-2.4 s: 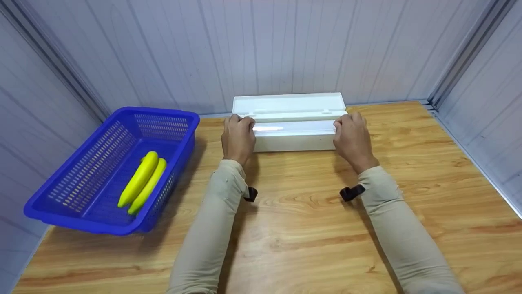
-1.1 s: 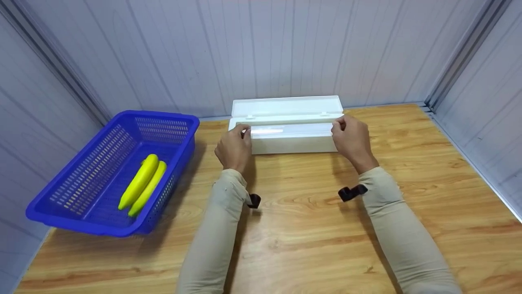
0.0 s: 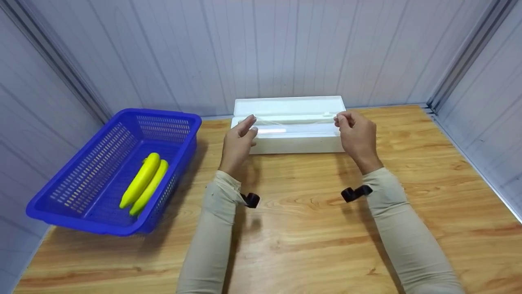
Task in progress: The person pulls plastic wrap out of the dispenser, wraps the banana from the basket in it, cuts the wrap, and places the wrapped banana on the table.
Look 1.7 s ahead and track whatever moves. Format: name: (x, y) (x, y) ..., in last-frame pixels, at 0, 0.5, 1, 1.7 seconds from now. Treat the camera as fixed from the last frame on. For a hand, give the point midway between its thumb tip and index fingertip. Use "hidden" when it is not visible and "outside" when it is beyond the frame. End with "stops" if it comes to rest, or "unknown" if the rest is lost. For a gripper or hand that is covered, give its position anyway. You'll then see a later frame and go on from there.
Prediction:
right hand: (336, 115) (338, 111) (340, 109) (344, 102)

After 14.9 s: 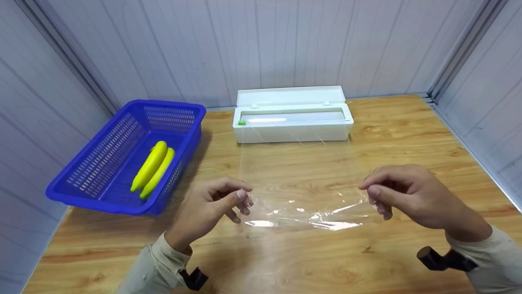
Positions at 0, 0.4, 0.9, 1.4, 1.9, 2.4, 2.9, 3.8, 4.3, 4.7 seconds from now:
clear plastic wrap sheet: (302, 177) (298, 186) (299, 188) (299, 190) (299, 193) stops
left hand: (245, 192) (252, 210) (252, 239) (249, 257) (250, 262) (250, 256) (252, 242) (253, 199) (251, 187) (250, 166)
right hand: (365, 189) (350, 213) (345, 244) (349, 252) (358, 263) (343, 247) (339, 229) (323, 187) (321, 159) (330, 140)

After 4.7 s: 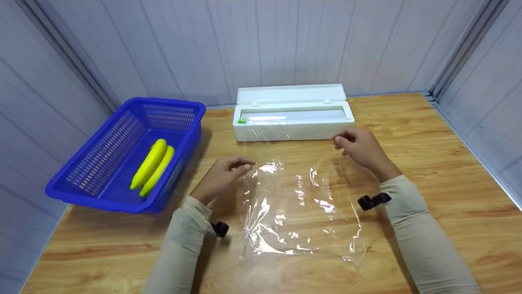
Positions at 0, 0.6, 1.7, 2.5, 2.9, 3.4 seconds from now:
left hand: (250, 164) (249, 151) (250, 150) (243, 134) (245, 134) (256, 135)
right hand: (331, 138) (339, 124) (337, 116) stops

